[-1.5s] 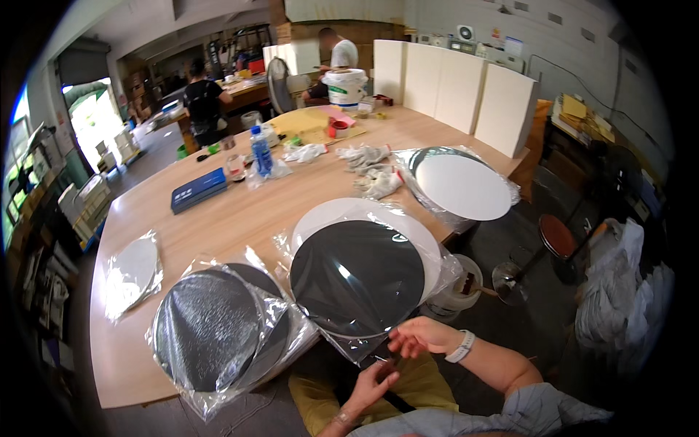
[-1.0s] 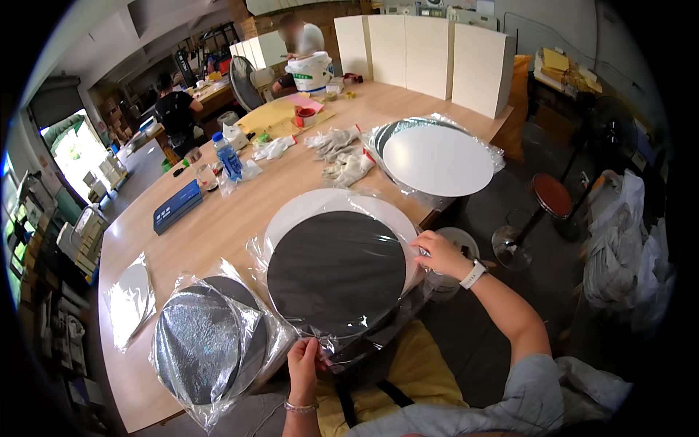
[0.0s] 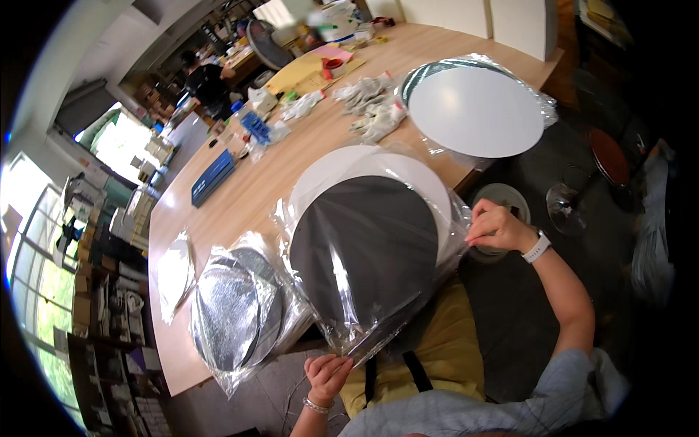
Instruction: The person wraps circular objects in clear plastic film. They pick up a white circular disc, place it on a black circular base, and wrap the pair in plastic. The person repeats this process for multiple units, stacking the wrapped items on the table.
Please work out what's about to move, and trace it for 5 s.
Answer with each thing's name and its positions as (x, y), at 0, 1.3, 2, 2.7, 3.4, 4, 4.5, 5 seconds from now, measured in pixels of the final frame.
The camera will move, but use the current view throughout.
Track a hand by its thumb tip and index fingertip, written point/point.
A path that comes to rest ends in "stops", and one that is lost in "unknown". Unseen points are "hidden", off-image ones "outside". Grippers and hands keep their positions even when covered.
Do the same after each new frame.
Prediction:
black disc in clear plastic bag: (363, 251) (366, 250) (373, 257) (374, 230) stops
white round disc: (475, 111) (475, 111) (475, 111) (475, 111) (430, 155) (318, 370) (299, 386) (288, 371)
left hand: (350, 364)/(352, 363) (338, 332)/(339, 339) (348, 342)/(349, 342) (279, 363)/(271, 359) (265, 372)/(260, 369) (257, 367)/(251, 353) (244, 352)/(240, 337) (267, 377)/(247, 373)
right hand: (472, 246)/(470, 240) (461, 234)/(469, 239) (447, 282)/(428, 296) (518, 172)/(507, 193) (528, 178)/(518, 162) (394, 322)/(379, 308) (370, 341)/(364, 340) (362, 346)/(359, 343)

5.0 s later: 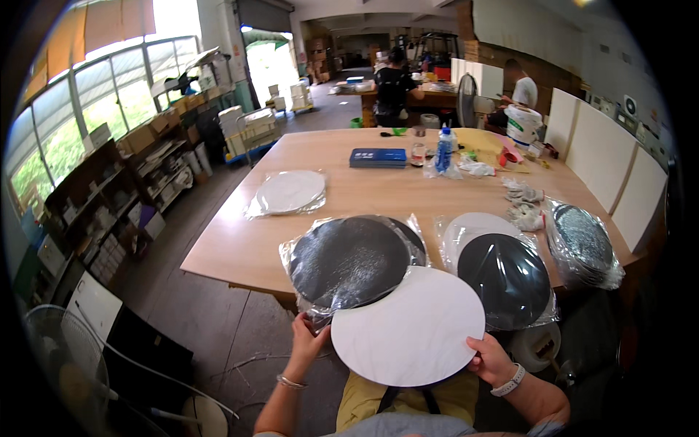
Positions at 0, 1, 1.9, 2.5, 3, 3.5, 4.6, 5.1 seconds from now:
white round disc: (408, 327) (379, 320) hidden hidden hidden hidden hidden hidden
textured black disc in clear plastic bag: (348, 262) (350, 266) (346, 270) (353, 270) (353, 276) (352, 280) (337, 304) (492, 257)
left hand: (331, 329)/(310, 312) (374, 341)/(381, 341) (355, 393)/(355, 375) (320, 357)/(313, 355) (302, 339)/(300, 348) (313, 336)/(309, 340) (274, 330)/(269, 314) (428, 283)/(421, 263)
right hand: (470, 339)/(465, 338) (418, 338)/(414, 339) (424, 315)/(414, 310) (438, 287)/(435, 281) (428, 276)/(432, 279) (427, 279)/(434, 282) (398, 318)/(404, 305) (537, 294)/(547, 276)

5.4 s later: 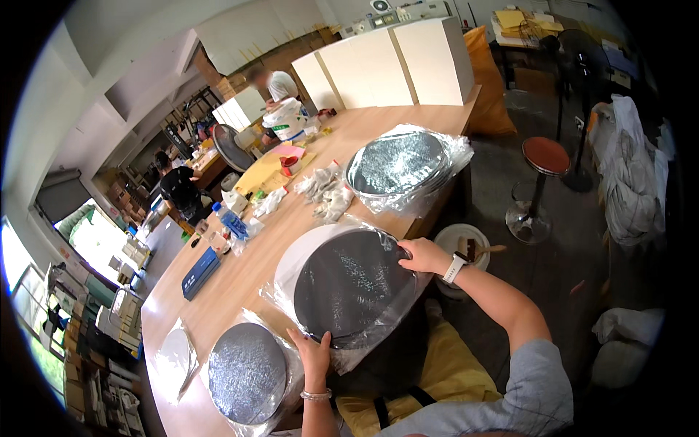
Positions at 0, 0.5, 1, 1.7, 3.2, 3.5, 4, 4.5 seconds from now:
textured black disc in clear plastic bag: (352, 284) (357, 285) (373, 279) (392, 143) (398, 160) stops
clear plastic bag of white discs: hidden hidden hidden (356, 282) (329, 278) (326, 274) (321, 282) (327, 276)
left hand: (328, 331)/(298, 324) (343, 345)/(316, 342) (357, 381)/(324, 377) (365, 369)/(363, 364) (341, 307)/(339, 304) (343, 301)/(340, 298) (336, 296)/(338, 282) (337, 297)/(339, 281)
right hand: (402, 258)/(403, 241) (404, 295)/(396, 297) (429, 261)/(423, 253) (434, 144)/(434, 145) (369, 299)/(354, 290) (354, 298)/(349, 291) (353, 294)/(351, 290) (345, 300)/(343, 296)

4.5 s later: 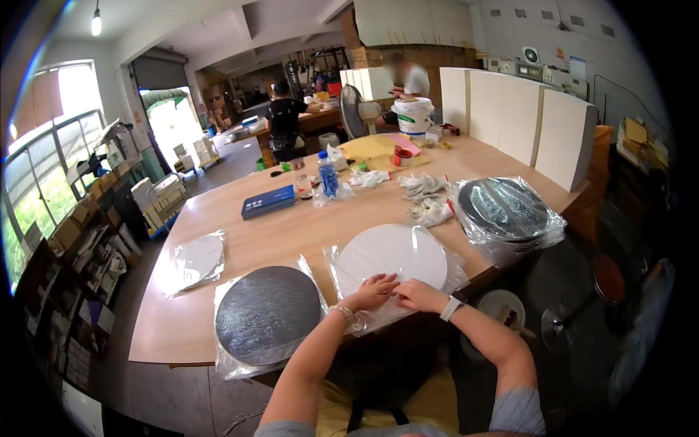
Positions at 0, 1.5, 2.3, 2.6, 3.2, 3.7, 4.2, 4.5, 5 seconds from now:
white round disc: (393, 264) (393, 264) (393, 264) (415, 270) (417, 269) (423, 266) stops
clear plastic bag of white discs: (395, 272) (400, 282) (408, 277) (408, 278) (413, 276) (420, 276) stops
left hand: (390, 295)/(399, 282) (398, 310)/(406, 288) (393, 337)/(402, 323) (401, 340)/(405, 328) (423, 309)/(420, 297) (421, 307)/(427, 297) (417, 302)/(426, 292) (425, 310)/(432, 292) (421, 305)/(432, 294)
right hand: (398, 302)/(399, 297) (465, 345)/(472, 336) (432, 327)/(437, 326) (437, 309)/(443, 306) (447, 309)/(448, 284) (450, 307)/(457, 281) stops

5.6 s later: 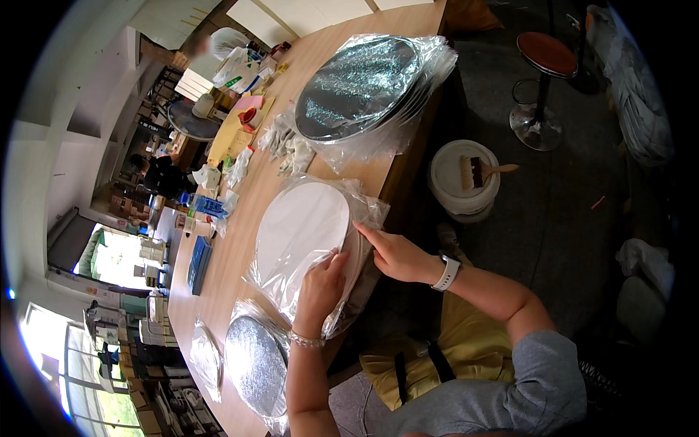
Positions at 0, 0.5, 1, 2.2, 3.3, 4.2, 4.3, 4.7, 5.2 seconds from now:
right hand: (377, 253)/(358, 219) (378, 255)/(357, 221) (371, 256)/(357, 222) (362, 247)/(365, 244) (369, 250)/(369, 246) unknown

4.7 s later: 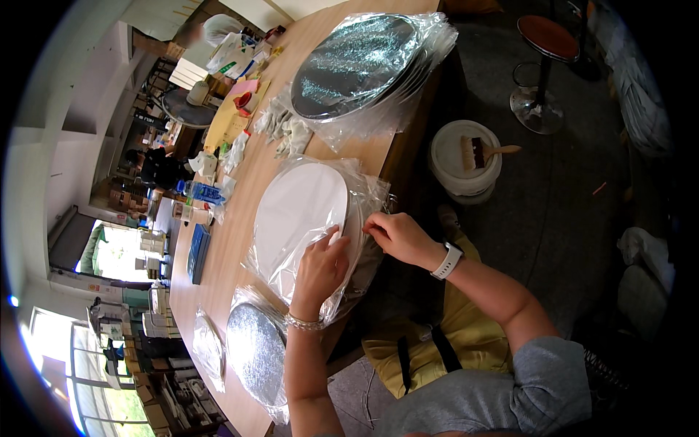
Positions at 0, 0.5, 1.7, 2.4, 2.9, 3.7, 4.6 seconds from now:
white round disc: (300, 225) (301, 225) (292, 241) (355, 203) (368, 69) (329, 102) (329, 102)
clear plastic bag of white discs: (310, 234) (311, 234) (304, 249) (291, 255) stops
left hand: (347, 258)/(347, 238) (343, 259)/(345, 240) (371, 286)/(364, 269) (382, 279)/(371, 256) (293, 373)/(283, 366) (299, 375)/(294, 372) (314, 409)/(311, 407)
right hand: (370, 230)/(371, 228) (371, 231)/(372, 229) (338, 231)/(341, 230) (516, 147)/(499, 142) (439, 65)/(435, 74) (289, 354)/(281, 357) (294, 361)/(280, 355)

